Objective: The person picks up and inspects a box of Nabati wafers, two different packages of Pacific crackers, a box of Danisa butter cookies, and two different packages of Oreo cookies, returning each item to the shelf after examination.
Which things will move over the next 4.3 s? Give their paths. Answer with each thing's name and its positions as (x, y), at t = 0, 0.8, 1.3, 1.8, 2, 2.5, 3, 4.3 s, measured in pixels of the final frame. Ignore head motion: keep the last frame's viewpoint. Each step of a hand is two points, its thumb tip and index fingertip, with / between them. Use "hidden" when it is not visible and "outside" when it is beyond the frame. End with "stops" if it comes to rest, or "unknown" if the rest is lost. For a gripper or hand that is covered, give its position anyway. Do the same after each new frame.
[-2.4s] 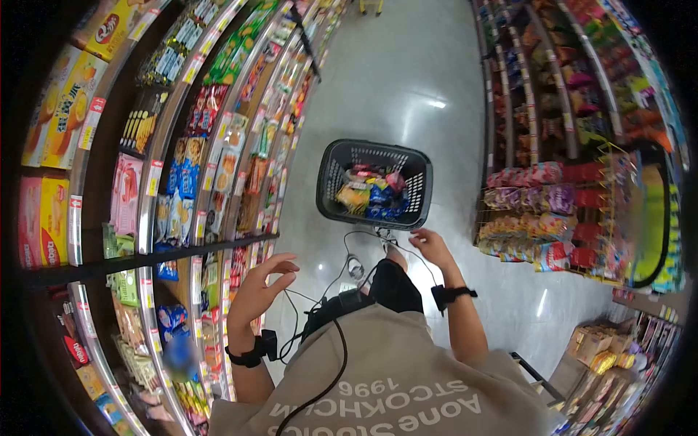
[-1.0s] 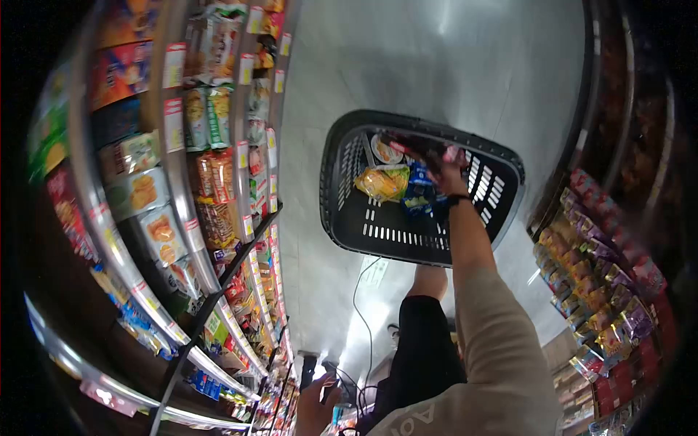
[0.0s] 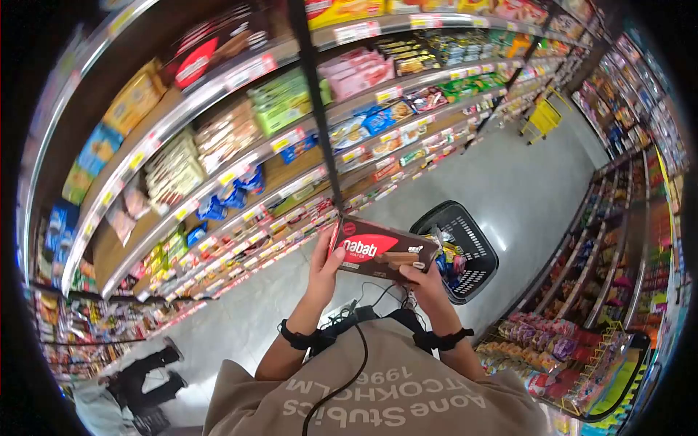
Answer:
dark brown Nabati wafer box: (385, 251) (295, 281) (353, 264) (437, 236) (481, 221) (473, 221) (487, 198) hidden
left hand: (335, 247)/(336, 224) (273, 285)/(273, 267) (312, 271)/(305, 254) (377, 251)/(364, 237) (377, 258)/(362, 248) (391, 227)/(368, 222) (396, 216)/(372, 204) unknown
right hand: (402, 268)/(401, 248) (341, 266)/(337, 247) (380, 246)/(370, 225) (445, 229)/(429, 214) (460, 235)/(441, 211) (473, 240)/(455, 217) (473, 226)/(461, 205) unknown

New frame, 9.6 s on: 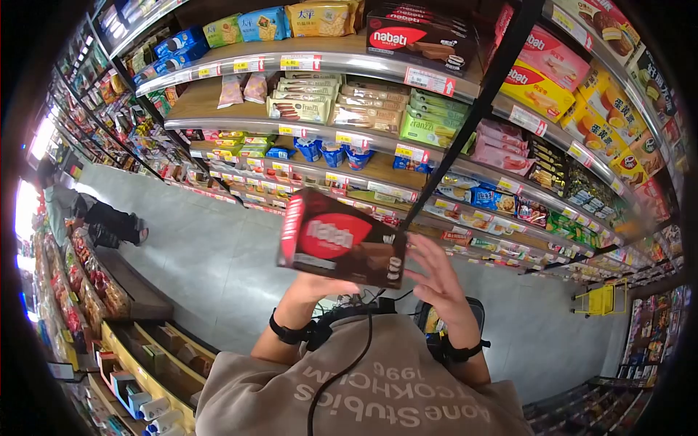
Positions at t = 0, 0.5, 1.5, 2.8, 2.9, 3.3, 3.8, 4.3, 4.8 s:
dark brown Nabati wafer box: (344, 240) (373, 239) (399, 171) (435, 19) (434, 19) (427, 15) (393, 10) stops
left hand: (358, 293)/(349, 225) (355, 279)/(335, 210) (342, 170)/(321, 115) outside outside (381, 11)/outside (297, 213)/(305, 230) (471, 230)/(467, 240) (485, 275)/(476, 283)
right hand: (416, 288)/(424, 236) (424, 273)/(434, 234) (447, 210)/(465, 174) (454, 22)/(483, 5) (455, 26)/(482, 13) (457, 34)/(486, 21) (430, 373)/(431, 374) (433, 364)/(431, 363) (431, 349)/(426, 350)

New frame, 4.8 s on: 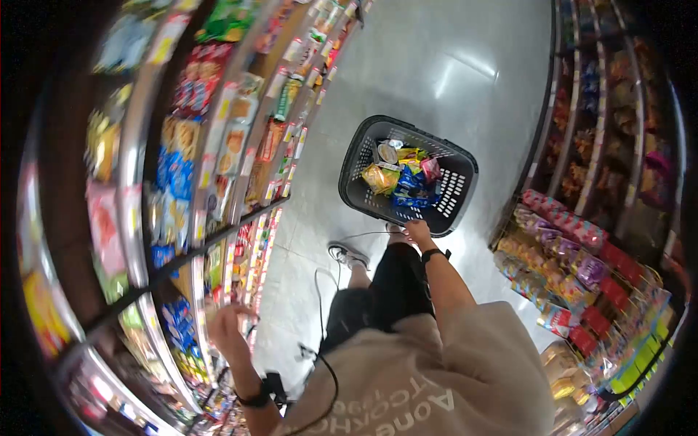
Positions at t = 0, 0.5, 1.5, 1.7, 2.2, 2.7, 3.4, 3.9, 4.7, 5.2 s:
yellow Pacific cracker package: (378, 179) (374, 175) (380, 230) (372, 301) outside outside (503, 405) (496, 385) (413, 374) (348, 390)
left hand: (231, 310)/(247, 312) (303, 285)/(307, 300) (281, 379)/(289, 375) (281, 396)/(284, 389) (353, 435)/(336, 423) outside/(399, 434) (474, 424)/(478, 408) (448, 393)/(447, 376) (336, 358)/(344, 356) (289, 381)/(299, 378)
right hand: (404, 221)/(405, 224) (378, 185)/(383, 181) (377, 237)/(384, 225) (371, 305)/(373, 289) outside/(392, 422) outside/(464, 427) (530, 384)/(523, 380) (527, 374)/(521, 370) (481, 357)/(476, 357) (416, 371)/(411, 368)

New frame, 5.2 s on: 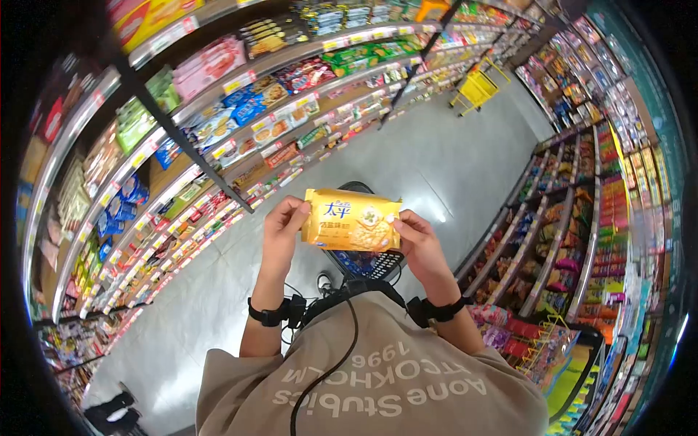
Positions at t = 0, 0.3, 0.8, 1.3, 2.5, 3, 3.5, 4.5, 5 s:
yellow Pacific cracker package: (351, 221) (312, 226) (277, 213) (301, 181) (398, 130) (371, 166) (378, 171) (369, 294) (379, 371)
left hand: (305, 206)/(307, 214) (259, 227)/(265, 234) (240, 240)/(225, 212) (272, 205)/(251, 179) (405, 130)/(379, 118) (387, 178)/(350, 173) (398, 185)/(358, 182) (389, 325)/(352, 324) (400, 401)/(362, 402)
right hand: (397, 221)/(393, 223) (351, 214)/(345, 217) (294, 199)/(296, 200) (329, 156)/(328, 156) (426, 118)/(409, 103) (399, 144)/(374, 133) (408, 156)/(375, 141) (397, 307)/(361, 292) (405, 385)/(371, 377)

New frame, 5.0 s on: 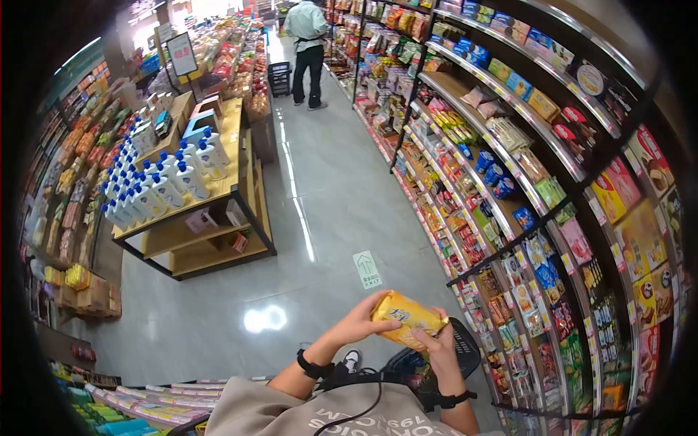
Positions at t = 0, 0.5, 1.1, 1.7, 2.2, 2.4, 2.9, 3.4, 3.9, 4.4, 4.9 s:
yellow Pacific cracker package: (409, 322) (380, 296) (437, 193) (472, 176) (531, 95) (539, 96) (538, 104) (540, 109) (540, 109) hidden hidden
left hand: (399, 323)/(396, 295) (376, 299)/(369, 273) (435, 193)/(432, 178) (469, 163)/(473, 157) (521, 84)/(525, 79) (532, 88)/(536, 83) (531, 94)/(535, 82) (516, 74)/(520, 67) (469, 183)/(473, 185) (504, 266)/(504, 269) (483, 304)/(481, 304)
right hand: (413, 332)/(427, 308) (391, 303)/(401, 280) (448, 199)/(454, 189) (480, 171)/(493, 169) (487, 145)/(492, 145) (485, 149)/(489, 150) (491, 151)/(493, 152) (484, 194)/(486, 199) (371, 311)/(368, 310) (435, 341)/(432, 338) (417, 364)/(414, 363)

